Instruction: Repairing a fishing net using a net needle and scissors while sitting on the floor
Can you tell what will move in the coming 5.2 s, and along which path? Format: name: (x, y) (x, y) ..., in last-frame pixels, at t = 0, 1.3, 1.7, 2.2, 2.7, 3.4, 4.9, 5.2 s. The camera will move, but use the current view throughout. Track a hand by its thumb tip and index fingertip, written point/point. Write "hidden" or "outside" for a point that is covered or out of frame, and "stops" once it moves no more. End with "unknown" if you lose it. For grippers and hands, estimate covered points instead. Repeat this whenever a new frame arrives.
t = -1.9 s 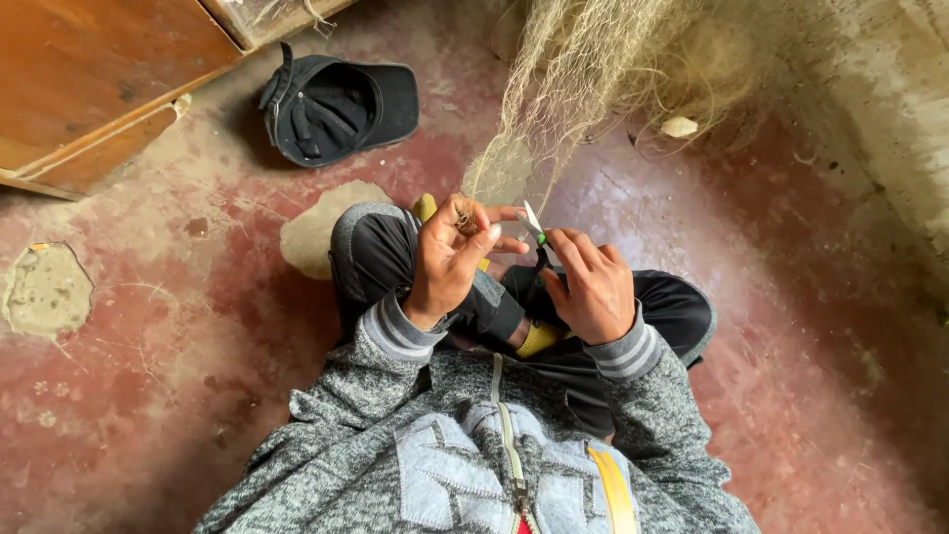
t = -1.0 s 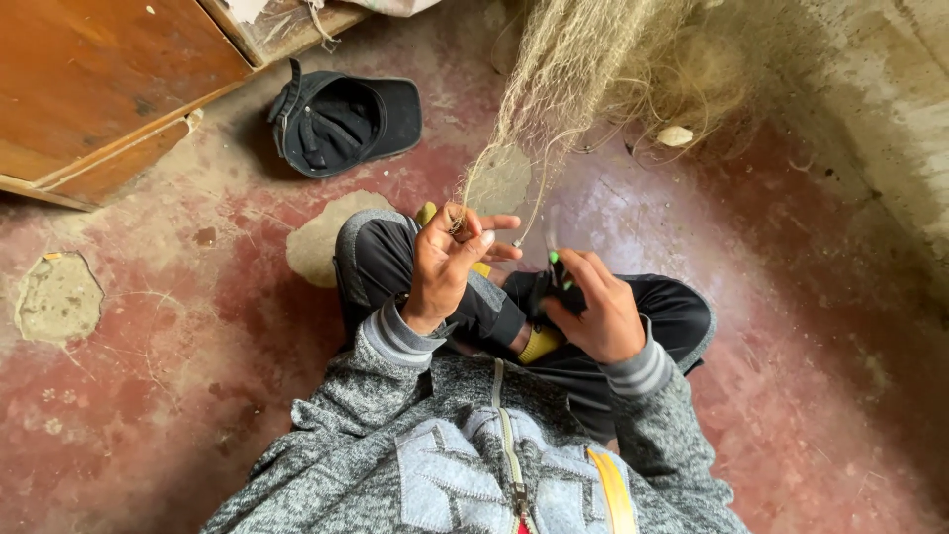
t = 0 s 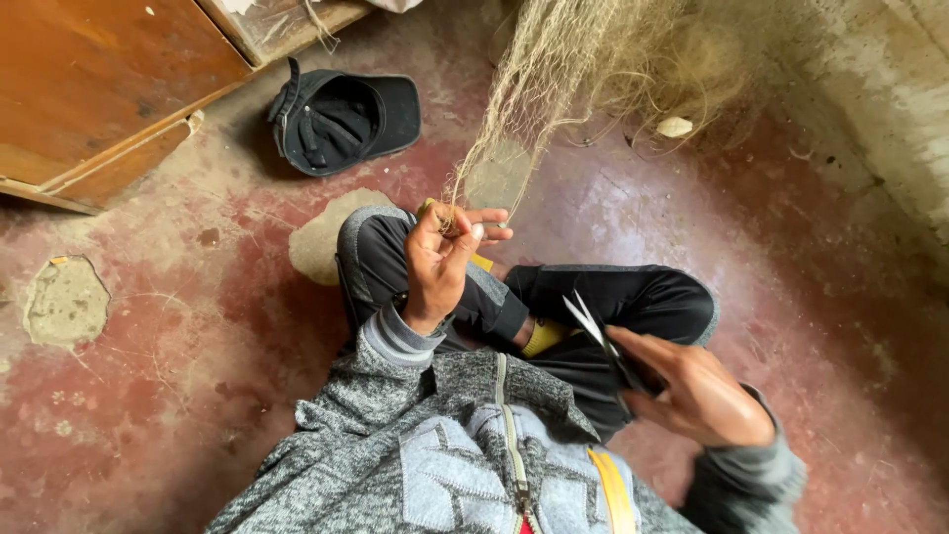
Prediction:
black-handled scissors: (609, 346) (536, 269) (538, 259) (537, 260) (544, 303) (525, 233) (534, 243) (534, 243)
beige fishing net: (546, 86) (546, 94) (546, 93) (545, 91) (535, 100) (541, 104) (569, 128) (577, 126)
left hand: (475, 225)/(465, 235) (482, 239)/(471, 245) (482, 240)/(471, 247) (477, 239)/(467, 246) (469, 234)/(454, 234) (455, 234)/(452, 258) (482, 259)/(476, 272) (476, 265)/(469, 279)
right hand: (628, 397)/(610, 329) (526, 319)/(534, 264) (530, 307)/(538, 254) (531, 311)/(538, 258) (538, 353)/(540, 296) (533, 254)/(538, 239) (562, 255)/(553, 254) (559, 266)/(549, 265)

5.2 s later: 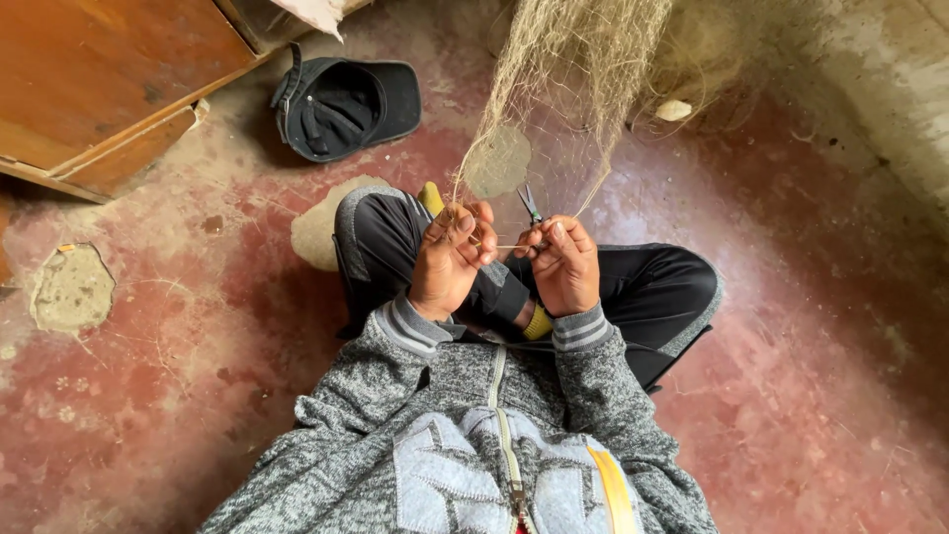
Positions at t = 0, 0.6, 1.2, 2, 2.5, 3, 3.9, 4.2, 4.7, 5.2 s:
yellow net needle: (614, 492) (614, 492) (614, 492) (606, 471) (544, 170) (665, 197) (667, 219) (540, 201) (511, 215) (516, 238)
beige fishing net: (569, 77) (569, 82) (570, 87) (537, 98) (509, 89) (513, 98) (511, 107) (524, 110) (525, 106) (535, 111)
left hand: (472, 218)/(466, 234) (472, 219)/(462, 239) (483, 218)/(492, 215) (475, 229)/(484, 232) (446, 207)/(464, 164) (460, 199)/(474, 213) (464, 220)/(473, 233) (473, 221)/(479, 234) (478, 227)/(484, 237) (491, 225)/(494, 240)
right hand: (557, 227)/(547, 227) (552, 233)/(542, 233) (554, 235)/(548, 231) (580, 368)/(555, 355) (523, 189)/(518, 179) (657, 207)/(636, 204) (665, 224)/(658, 218) (532, 207)/(521, 199) (503, 219)/(502, 194) (528, 243)/(517, 229)

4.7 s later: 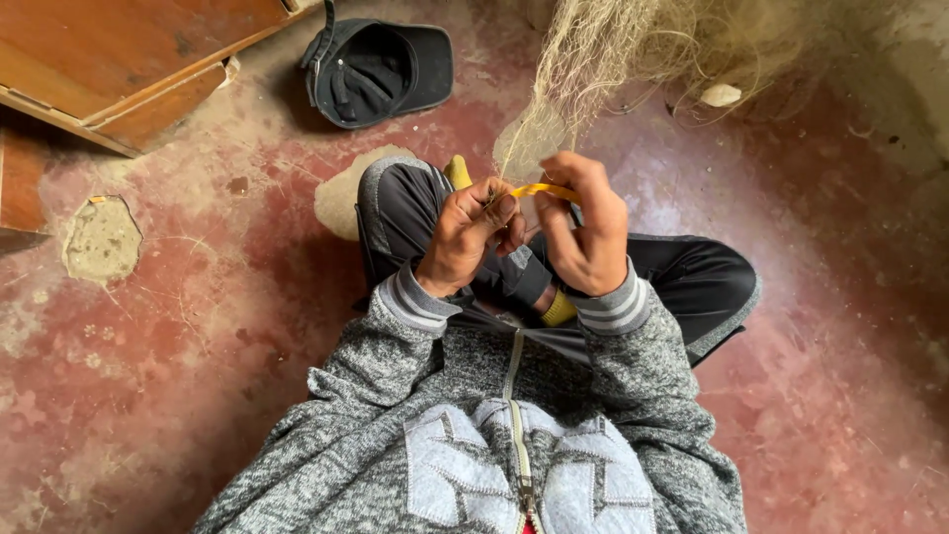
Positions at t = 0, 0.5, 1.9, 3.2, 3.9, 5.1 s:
yellow net needle: (546, 190) (551, 214) (557, 211) hidden hidden (606, 228)
beige fishing net: (575, 68) (587, 73) (603, 79) (597, 77) (592, 92) (595, 100)
left hand: (513, 198)/(517, 210) (528, 196)/(528, 213) (548, 207)/(548, 219) (530, 189)/(533, 204) (549, 198)/(543, 208) (542, 190)/(550, 188)
right hand: (542, 189)/(544, 162) (572, 214)/(560, 199) (567, 219)/(559, 189) (643, 264)/(612, 288) (557, 208)/(555, 188) (570, 207)/(570, 201)

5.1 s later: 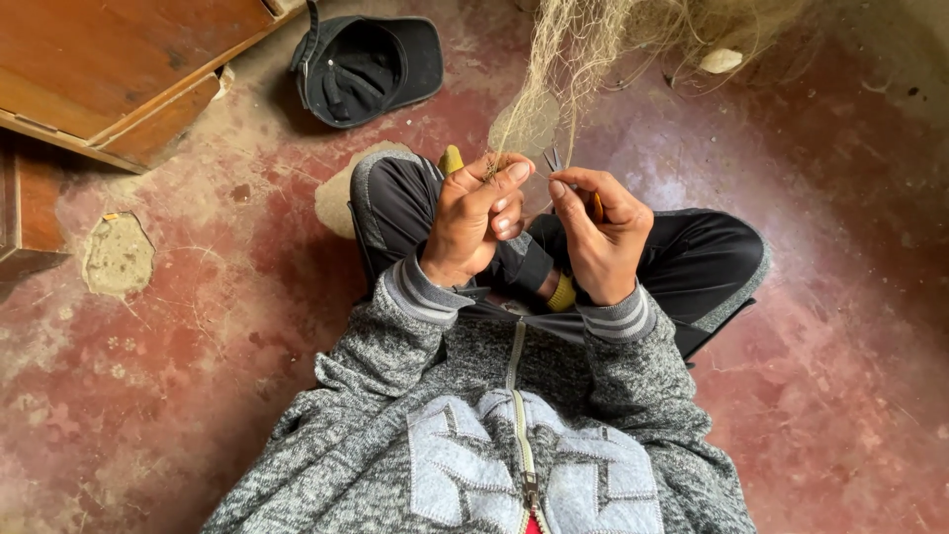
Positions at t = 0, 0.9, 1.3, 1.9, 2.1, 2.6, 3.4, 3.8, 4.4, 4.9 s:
yellow net needle: (598, 205) (560, 281) (571, 299) hidden hidden hidden (375, 307) (558, 46) (561, 81) (553, 98)
beige fishing net: (566, 68) (566, 61) (566, 63) (536, 54) (532, 53) (537, 51) (511, 57) (512, 49) (553, 3) (568, 4)
left hand: (521, 167)/(531, 165) (525, 169)/(529, 164) (524, 172)/(532, 174) (503, 183)/(501, 171) (521, 185)/(503, 160) (487, 183)/(507, 170) (463, 155)/(475, 157) (473, 158)/(478, 165) (496, 122)/(503, 140) (510, 119)/(515, 135)
right hand: (550, 182)/(549, 176) (529, 268)/(516, 260) (540, 282)/(523, 274) (604, 262)/(579, 218) (478, 326)/(423, 292) (401, 340)/(336, 320) (352, 323)/(326, 314) (559, 52)/(516, 42) (584, 79)/(564, 72) (544, 102)/(538, 94)

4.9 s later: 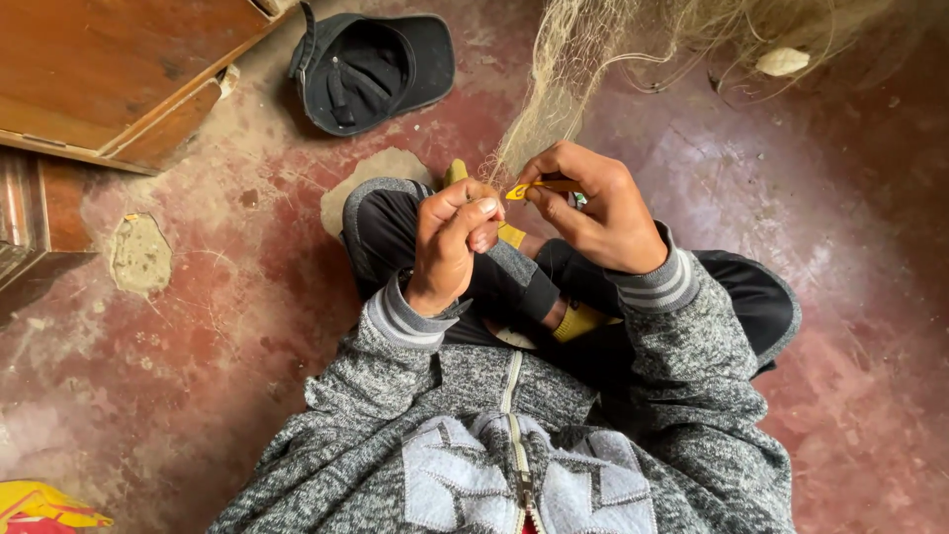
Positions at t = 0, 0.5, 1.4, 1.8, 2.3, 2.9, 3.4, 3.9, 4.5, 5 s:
yellow net needle: (540, 187) (529, 201) (623, 256) (527, 209) (515, 221) (511, 227) (611, 281) (532, 312) (517, 368) (488, 396)
beige fishing net: (566, 68) (564, 74) (560, 82) (547, 87) (549, 92) (547, 94) (533, 100) (519, 105) (523, 114) (516, 118)
left hand: (493, 200)/(501, 214) (495, 206)/(502, 219) (490, 212)/(495, 233) (484, 216)/(487, 229) (485, 224)/(491, 236) (478, 220)/(486, 232) (458, 224)/(485, 221) (456, 238)/(485, 225) (468, 236)/(482, 242) (465, 244)/(477, 252)
right hand: (529, 189)/(522, 183) (519, 207)/(518, 197) (625, 256)/(632, 245) (527, 210)/(517, 211) (518, 223)/(504, 220) (481, 238)/(485, 238) (614, 296)/(601, 282) (520, 310)/(502, 304) (501, 363)/(480, 360) (483, 386)/(460, 389)

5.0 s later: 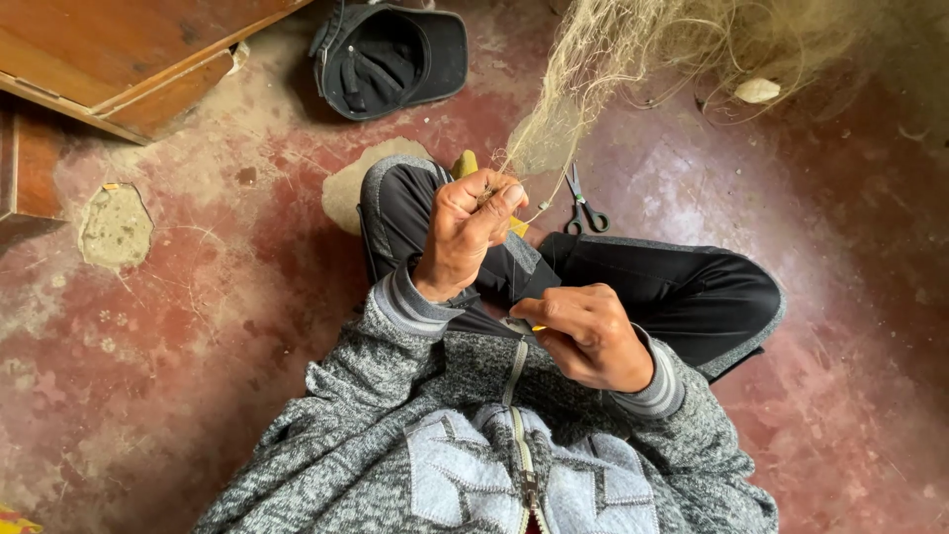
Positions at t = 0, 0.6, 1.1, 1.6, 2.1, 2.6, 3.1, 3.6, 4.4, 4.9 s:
yellow net needle: (540, 326) (558, 211) (580, 214) (581, 213) (600, 240) (579, 247) (548, 231) (516, 227) (551, 216) (576, 207)
beige fishing net: (581, 68) (569, 67) (572, 72) (567, 73) (555, 79) (546, 85) (546, 89) (550, 96) (507, 105) (512, 99)
left hand: (518, 188)/(526, 199) (481, 180)/(496, 187) (462, 176)/(472, 199) (471, 181)/(480, 202) (463, 190)/(475, 208) (466, 193)/(476, 207) (466, 208)/(476, 217) (475, 217)/(485, 226) (473, 224)/(473, 224) (468, 219)/(458, 205)
right hand: (534, 318)/(513, 319) (534, 208)/(530, 202) (557, 207)/(557, 210) (557, 208)/(557, 210) (607, 233)/(612, 194) (590, 250)/(577, 236) (539, 222)/(542, 212) (516, 227)/(509, 216) unknown

